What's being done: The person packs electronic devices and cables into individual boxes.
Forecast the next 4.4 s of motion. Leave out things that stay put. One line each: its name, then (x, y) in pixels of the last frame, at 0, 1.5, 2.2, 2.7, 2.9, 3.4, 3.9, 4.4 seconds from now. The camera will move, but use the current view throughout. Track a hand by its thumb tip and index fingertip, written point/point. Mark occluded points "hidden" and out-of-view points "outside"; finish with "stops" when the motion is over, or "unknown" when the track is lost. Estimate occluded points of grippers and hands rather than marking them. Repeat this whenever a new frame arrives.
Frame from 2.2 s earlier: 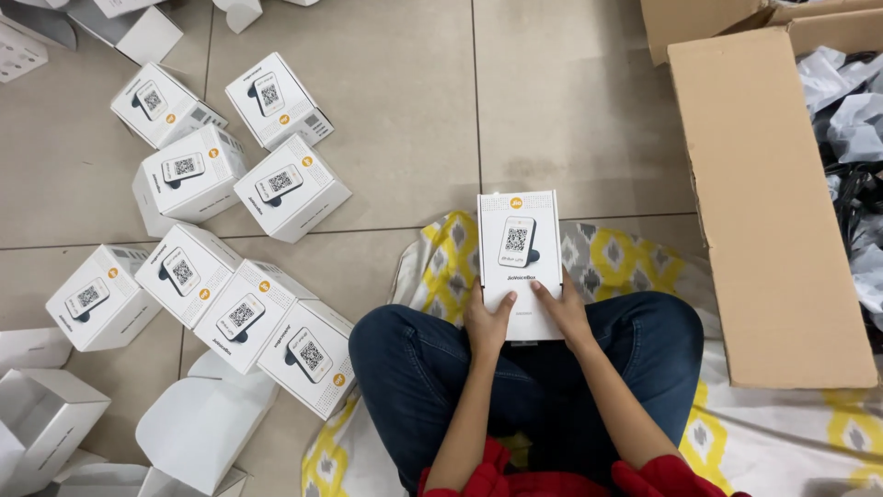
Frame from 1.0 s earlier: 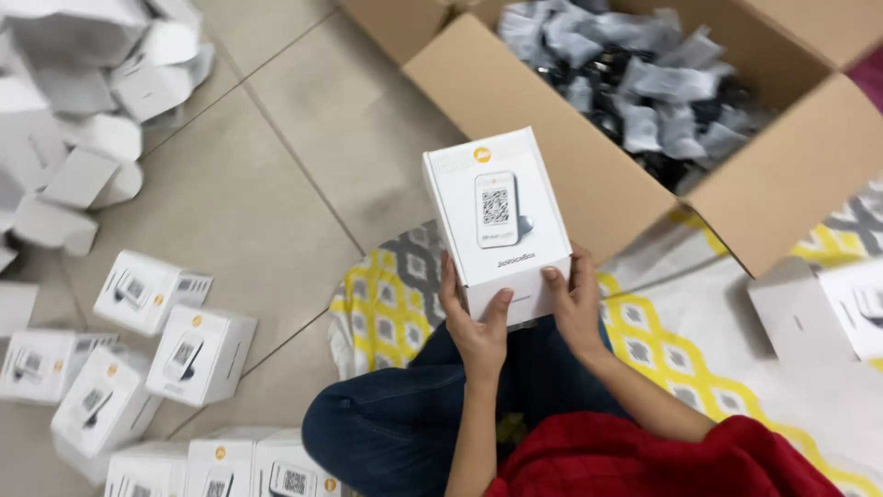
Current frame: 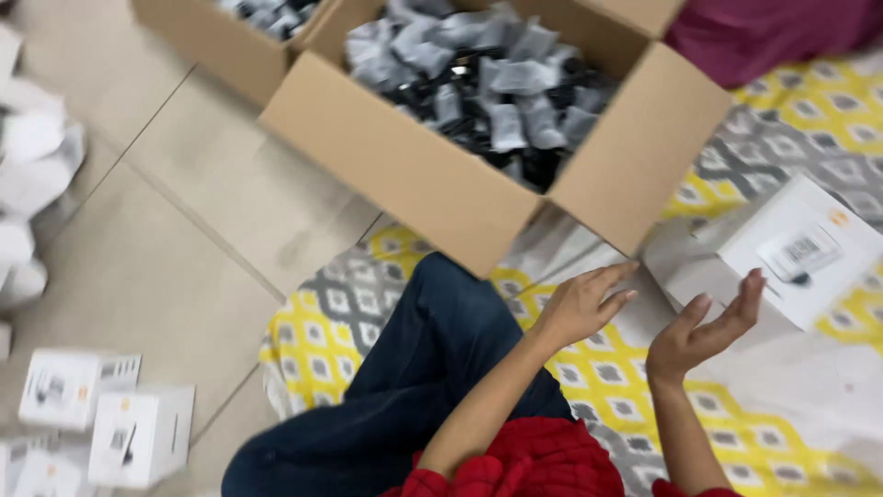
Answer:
white JioVoiceBox product box: (142, 436) (291, 312) (326, 330) (329, 319) (319, 320) (347, 313) (341, 319) (329, 321)
left hand: (634, 296)/(633, 265) (239, 368)/(252, 357) (336, 386)/(347, 382) (315, 365)/(325, 366) (324, 372)/(340, 359) (351, 360)/(355, 344) (317, 309)/(281, 301) (330, 330)/(324, 322)
right hand: (707, 296)/(755, 279) (304, 294)/(313, 290) (310, 283)/(330, 287) (328, 254)/(345, 262) (356, 231)/(363, 225) (381, 341)/(363, 325) (376, 361)/(357, 336) (369, 362)/(356, 342)

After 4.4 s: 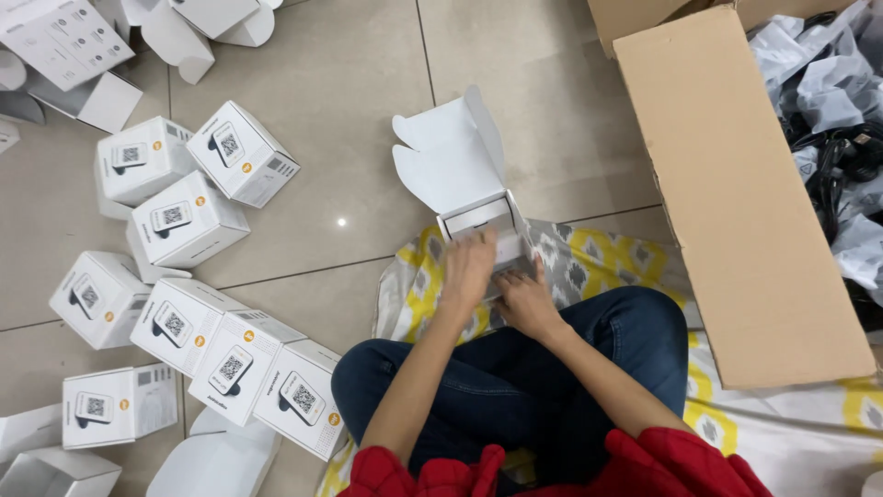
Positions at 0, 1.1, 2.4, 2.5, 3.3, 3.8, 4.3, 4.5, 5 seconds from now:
power adapter in translucent bag: hidden (852, 51) (537, 267) (523, 273) (451, 260) (485, 243) (484, 237) stops
coiled black USB cable: hidden hidden (482, 236) (476, 253) (491, 247) (500, 241) (477, 248) (468, 252) hidden
left hand: (485, 251)/(485, 240) (754, 138)/(759, 120) (470, 255)/(468, 243) (462, 255)/(460, 242) (482, 271)/(457, 250) (478, 257)/(478, 243) (478, 242)/(474, 233) (504, 297)/(485, 275) (478, 238)/(473, 238)
right hand: (495, 305)/(496, 278) (773, 123)/(809, 88) (576, 245)/(567, 251) (566, 242)/(561, 245) (510, 236)/(503, 226) (506, 276)/(504, 220) (505, 261)/(504, 217) (500, 246)/(503, 214) (499, 279)/(525, 237)

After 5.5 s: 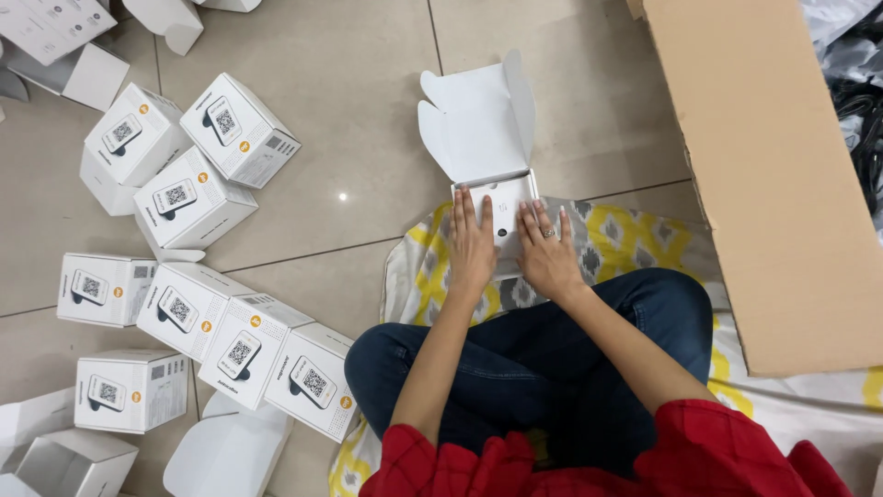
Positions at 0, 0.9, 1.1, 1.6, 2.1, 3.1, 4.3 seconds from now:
white JioVoiceBox product box: (499, 224) (510, 230) (519, 250) (525, 242) (500, 196) (505, 228) (563, 226)
left hand: (494, 241)/(484, 194) (447, 200)/(439, 192) (473, 243)/(461, 232) (488, 244)/(468, 222) (407, 202)/(391, 184) (504, 267)/(459, 252) (549, 307)/(510, 271)
right hand: (516, 260)/(521, 217) (524, 169)/(531, 164) (551, 227)/(551, 223) (558, 247)/(546, 235) (590, 166)/(588, 156) (524, 260)/(552, 244) (596, 299)/(648, 245)

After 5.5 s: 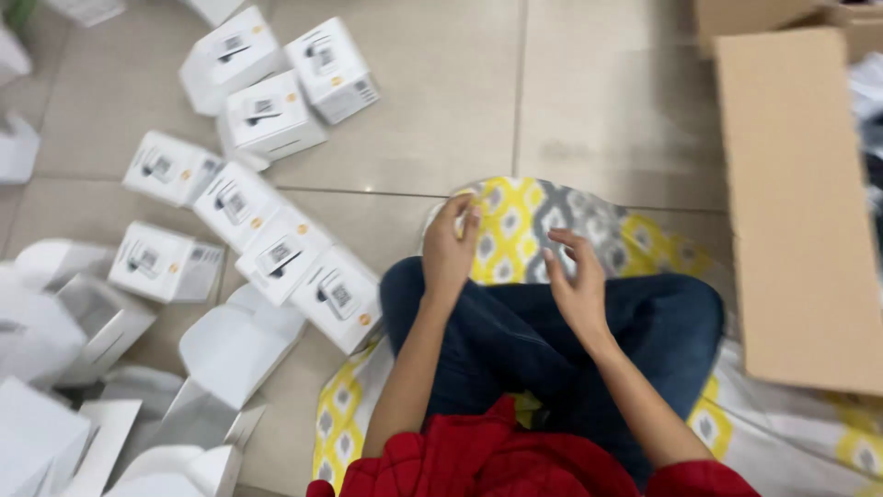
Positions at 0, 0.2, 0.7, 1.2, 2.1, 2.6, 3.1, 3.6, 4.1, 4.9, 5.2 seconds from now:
white JioVoiceBox product box: (339, 297) (344, 295) (334, 204) (556, 204) (548, 199) (529, 201) (522, 200) (552, 208) (546, 195) (530, 203) (540, 202)
left hand: (476, 210)/(468, 199) (327, 276)/(290, 284) (351, 268)/(296, 256) (524, 207)/(504, 203) (520, 157)/(506, 144) (547, 203)/(547, 168) (538, 283)/(541, 230) (528, 193)/(536, 185) (552, 213)/(553, 179) (525, 233)/(528, 234) (815, 148)/(828, 142)
right hand: (548, 250)/(551, 235) (397, 230)/(401, 225) (395, 216)/(386, 189) (585, 208)/(569, 217) (606, 218)/(578, 211) (562, 229)/(554, 242) (570, 235)/(561, 230) (524, 250)/(544, 213) (525, 245)/(540, 229) (637, 243)/(632, 229) outside

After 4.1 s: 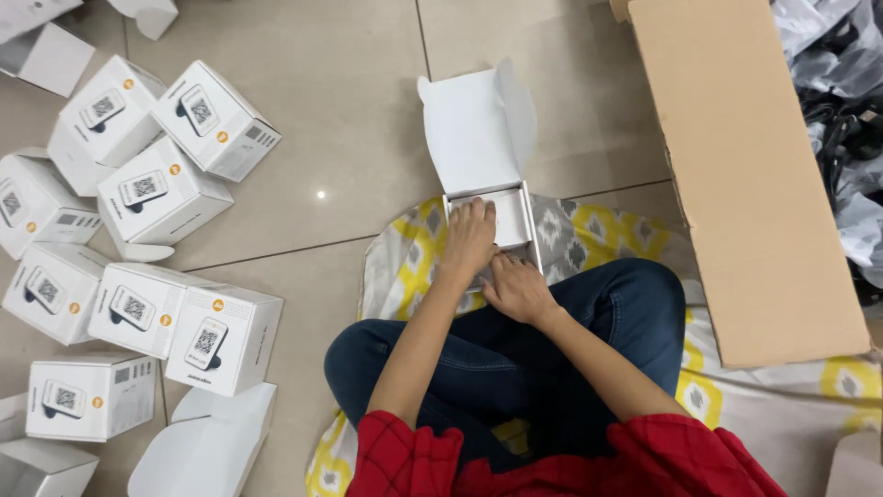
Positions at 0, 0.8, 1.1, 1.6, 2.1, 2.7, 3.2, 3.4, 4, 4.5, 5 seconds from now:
power adapter in translucent bag: hidden hidden (786, 2) outside (607, 121) (436, 290) (481, 274) (495, 279) (493, 227) (492, 221) (483, 224)
coiled black USB cable: hidden hidden (848, 83) (852, 73) outside (493, 233) (485, 250) (485, 250) (500, 218) (503, 212) (498, 224)
left hand: (503, 242)/(495, 207) (482, 263)/(486, 263) (751, 134)/(763, 124) (746, 33)/(747, 40) (581, 88)/(610, 95) (417, 272)/(423, 261) (471, 286)/(435, 244) (496, 310)/(476, 251) (489, 247)/(482, 216) (483, 232)/(474, 212) (474, 262)/(474, 263)
right hand: (483, 281)/(495, 258) (592, 280)/(584, 265) (822, 99)/(823, 88) (762, 120)/(781, 109) outside (507, 238)/(523, 213) (489, 288)/(489, 276) (493, 291)/(497, 280) (510, 243)/(496, 201) (511, 233)/(514, 227) (520, 229)/(508, 210)

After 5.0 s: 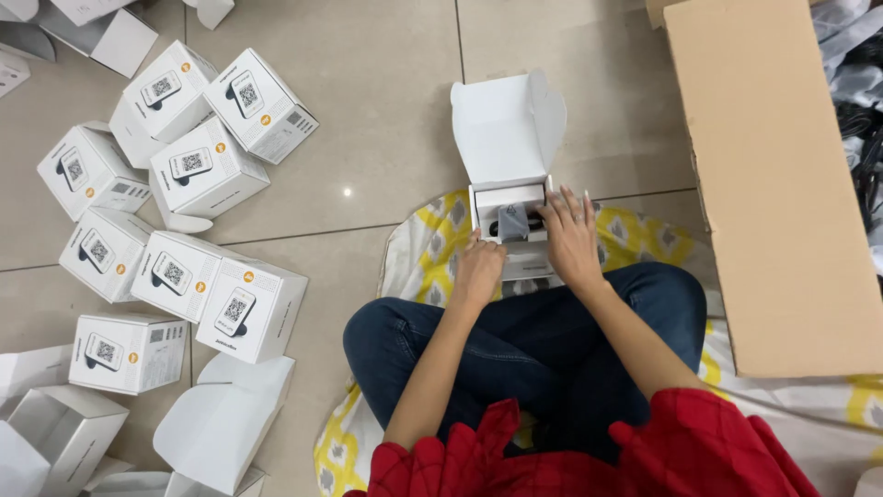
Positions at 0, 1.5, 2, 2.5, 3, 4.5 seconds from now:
white JioVoiceBox product box: (515, 229) (525, 232) (525, 247) (525, 246) (527, 256) (530, 231)
left hand: (502, 260)/(501, 261) (488, 239)/(472, 221) (488, 256)/(481, 239) (521, 242)/(480, 221) (505, 268)/(486, 270) (521, 264)/(487, 248)
right hand: (551, 230)/(540, 210) (558, 247)/(564, 233) (559, 265)/(563, 249) (545, 235)/(567, 208) (556, 260)/(576, 246) (559, 248)/(572, 236)

